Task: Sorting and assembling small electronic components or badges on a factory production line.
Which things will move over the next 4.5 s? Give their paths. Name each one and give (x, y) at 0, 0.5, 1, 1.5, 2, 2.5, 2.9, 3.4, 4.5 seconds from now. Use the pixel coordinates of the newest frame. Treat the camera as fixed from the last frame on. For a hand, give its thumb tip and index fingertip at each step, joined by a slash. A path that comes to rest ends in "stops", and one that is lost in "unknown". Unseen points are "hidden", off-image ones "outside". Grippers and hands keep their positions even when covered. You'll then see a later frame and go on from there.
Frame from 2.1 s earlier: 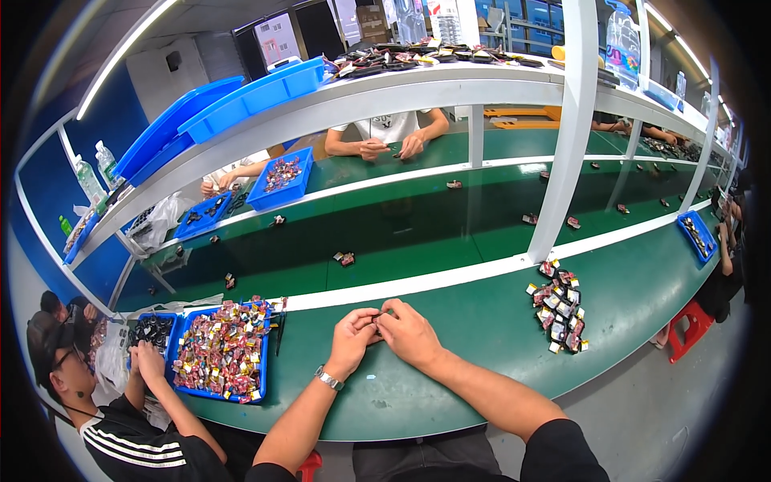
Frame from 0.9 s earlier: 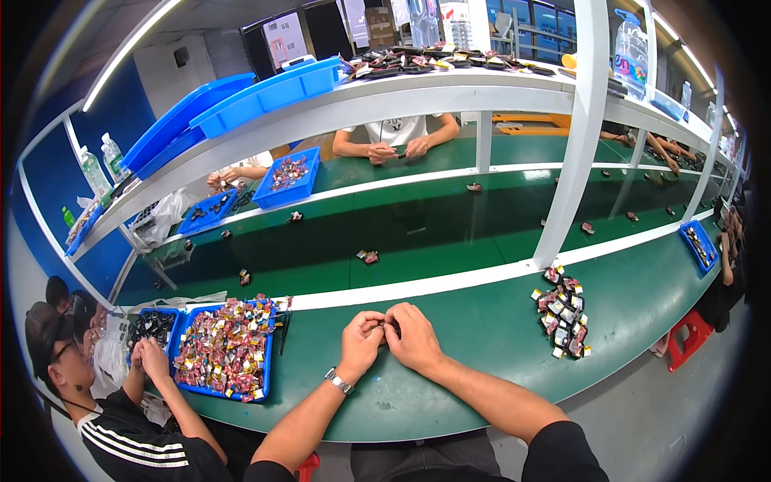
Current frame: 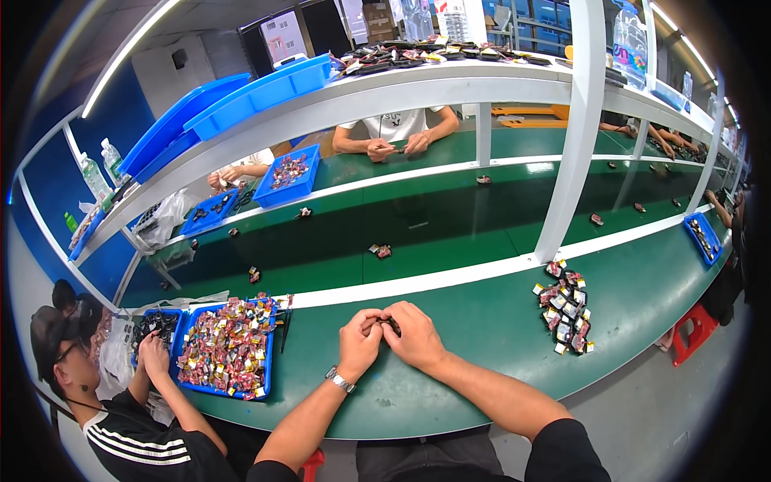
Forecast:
black casing with red circuit board and battery: (388, 322) (392, 322) (392, 324) (390, 324) (385, 327) (388, 325) (390, 326) (385, 324) (440, 270)

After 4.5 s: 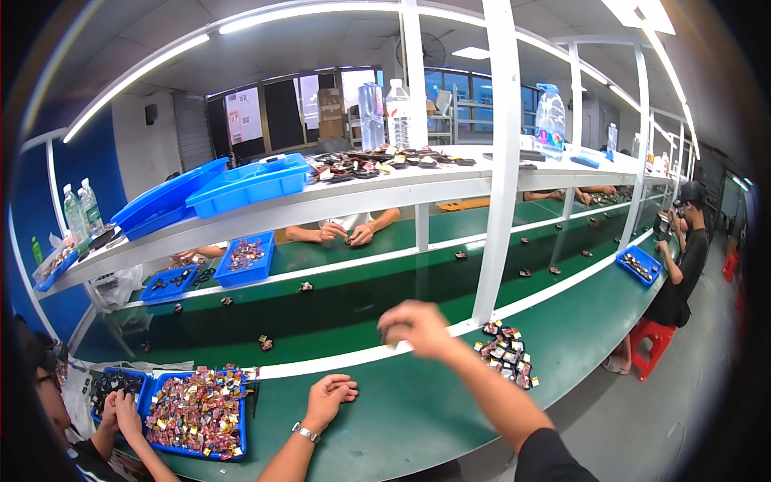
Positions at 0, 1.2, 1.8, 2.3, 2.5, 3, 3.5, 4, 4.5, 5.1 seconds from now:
black casing with red circuit board and battery: (525, 272) (525, 272) (537, 265) (537, 277) (544, 271) (462, 364) (352, 431) stops
black casing with red circuit board and battery: (428, 305) (428, 305) (428, 305) (428, 305) (428, 305) (428, 305) (412, 313) (396, 320) (349, 377) (349, 379)
left hand: (345, 386)/(348, 378) (341, 396)/(343, 393) (342, 402)/(342, 399) (347, 401)/(349, 397) (348, 402)/(350, 397) (353, 387)/(356, 385) (344, 377)/(349, 375) (337, 376)/(340, 373) (343, 376)/(348, 367) (346, 380)/(350, 371)
right hand: (394, 334)/(385, 326) (555, 304)/(558, 299) (534, 272)/(532, 268) (535, 283)/(537, 278) (543, 275)/(544, 273) (467, 375)/(460, 367) (426, 322)/(428, 308) (407, 328)/(408, 302) (363, 379)/(354, 365) (359, 381)/(355, 375)

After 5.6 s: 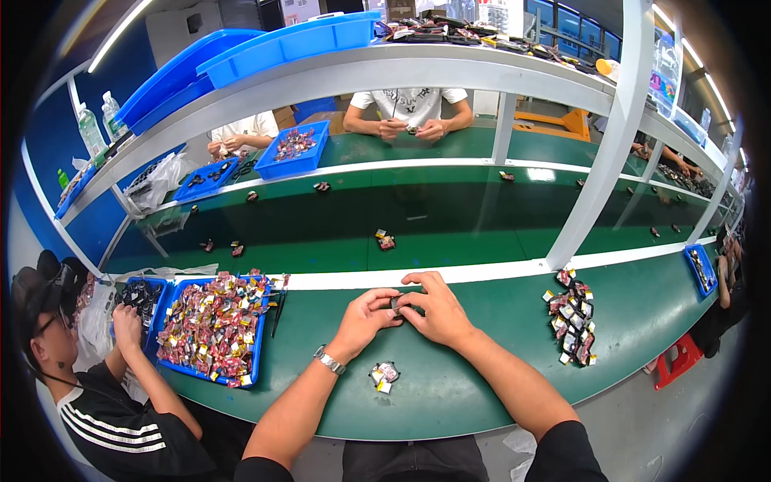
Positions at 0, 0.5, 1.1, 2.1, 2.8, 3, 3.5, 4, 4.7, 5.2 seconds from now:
black casing with red circuit board and battery: (396, 306) (403, 308) (404, 308) (403, 309) (406, 308) (410, 308) (412, 315) (442, 278) (546, 241) (546, 241)
black casing with red circuit board and battery: (385, 241) (385, 241) (385, 241) (385, 241) (385, 241) (385, 241) (385, 241) (385, 241) (427, 276) (404, 311)
left hand: (392, 309)/(399, 294) (390, 312)/(398, 298) (389, 308)/(396, 298) (390, 310)/(396, 298) (387, 307)/(394, 295) (388, 307)/(394, 295) (392, 309)/(396, 300) (382, 306)/(385, 290) (381, 292)/(389, 286) (397, 309)/(405, 295)
right hand: (405, 312)/(404, 305) (404, 319)/(403, 314) (399, 317)/(396, 310) (400, 317)/(392, 308) (400, 313)/(402, 305) (400, 312)/(403, 302) (400, 310)/(403, 300) (436, 266)/(440, 262) (435, 284)/(432, 248) (406, 314)/(407, 297)

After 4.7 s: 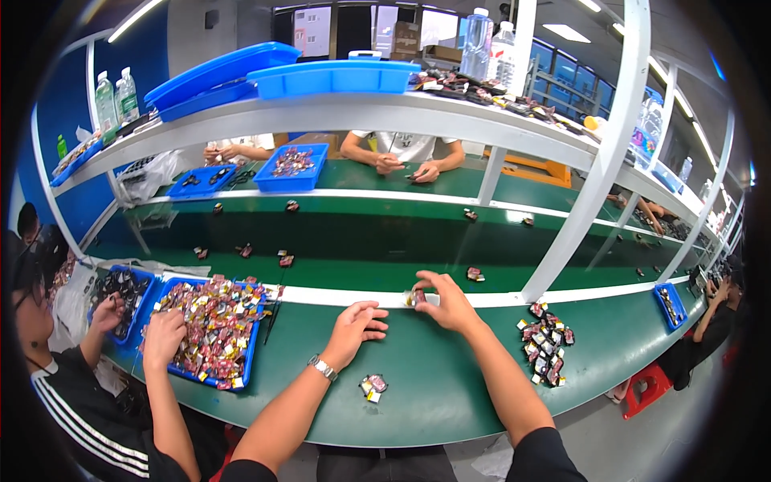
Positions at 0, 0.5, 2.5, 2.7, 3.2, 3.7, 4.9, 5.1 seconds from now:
black casing with red circuit board and battery: (418, 298) (407, 327) (415, 325) (410, 324) (405, 325) (401, 327) (399, 336) (397, 335)
left hand: (371, 310)/(378, 306) (385, 326)/(392, 314) (381, 328)/(388, 318) (382, 327)/(388, 318) (380, 327)/(386, 318) (380, 326)/(388, 316) (384, 333)/(390, 319) (384, 333)/(390, 320)
right hand: (420, 307)/(421, 274) (394, 331)/(396, 316) (390, 335)/(389, 328) (389, 337)/(386, 328) (390, 338)/(385, 328) (392, 331)/(391, 321) stops

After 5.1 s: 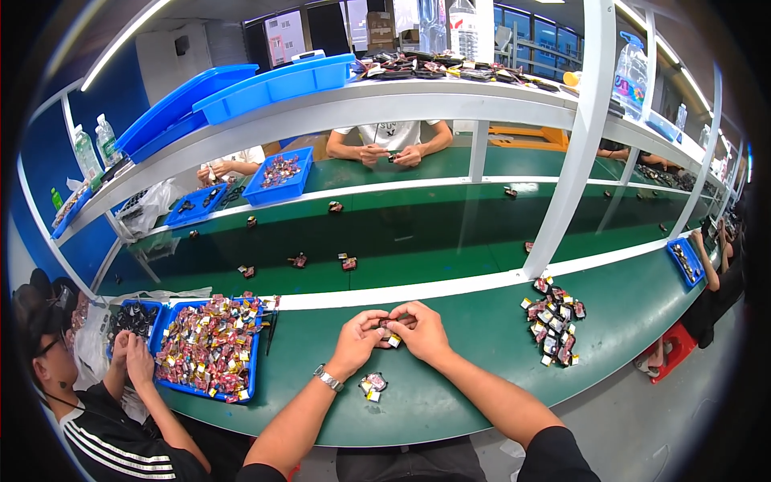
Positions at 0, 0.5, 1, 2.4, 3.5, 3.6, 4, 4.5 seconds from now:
black casing with red circuit board and battery: (389, 333) (392, 330) (391, 330) (385, 331) (455, 258) stops
black casing with red circuit board and battery: (348, 263) (348, 263) (348, 263) (348, 263) (397, 255) (391, 261) (380, 330) (382, 337)
left hand: (383, 330)/(388, 316) (379, 326)/(385, 318) (379, 327)/(386, 318) (377, 328)/(385, 318) (365, 313)/(370, 304) (358, 308)/(364, 302) (380, 319)/(392, 314) (382, 331)/(390, 319)
right hand: (391, 325)/(394, 318) (387, 328)/(391, 322) (387, 327)/(389, 321) (389, 326)/(386, 318) (396, 263)/(414, 247) (390, 270)/(403, 250) (402, 335)/(388, 311) (398, 338)/(395, 334)

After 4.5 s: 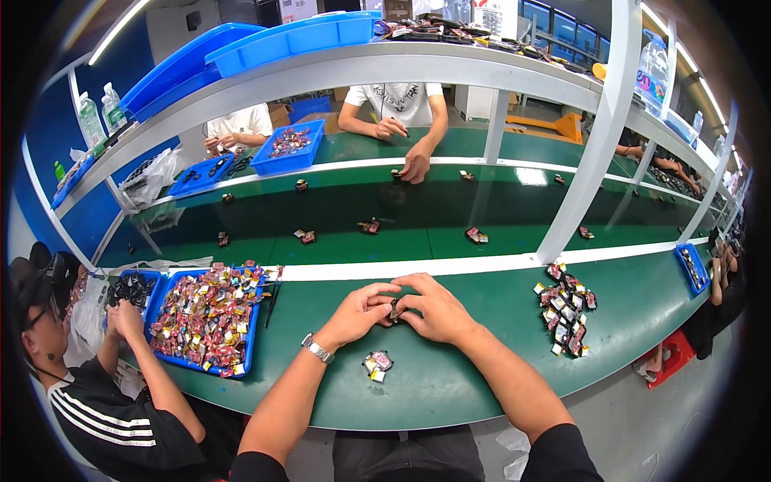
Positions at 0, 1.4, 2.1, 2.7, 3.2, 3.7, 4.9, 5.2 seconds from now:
black casing with red circuit board and battery: (395, 310) (396, 300) (394, 298) (396, 297) (399, 305) (456, 244) (496, 236) (496, 236)
black casing with red circuit board and battery: (370, 225) (370, 225) (370, 225) (370, 225) (370, 225) (370, 225) (400, 302) (397, 301)
left hand: (390, 308)/(398, 295) (390, 302)/(398, 291) (387, 301)/(392, 287) (388, 298)/(393, 286) (388, 301)/(391, 289) (383, 298)/(388, 283) (391, 301)/(398, 282) (392, 307)/(399, 290)
right hand: (406, 315)/(403, 311) (399, 311)/(395, 304) (398, 313)/(391, 301) (399, 304)/(398, 294) (399, 299)/(401, 289) (457, 237)/(464, 232) (410, 316)/(401, 300) (406, 313)/(405, 306)

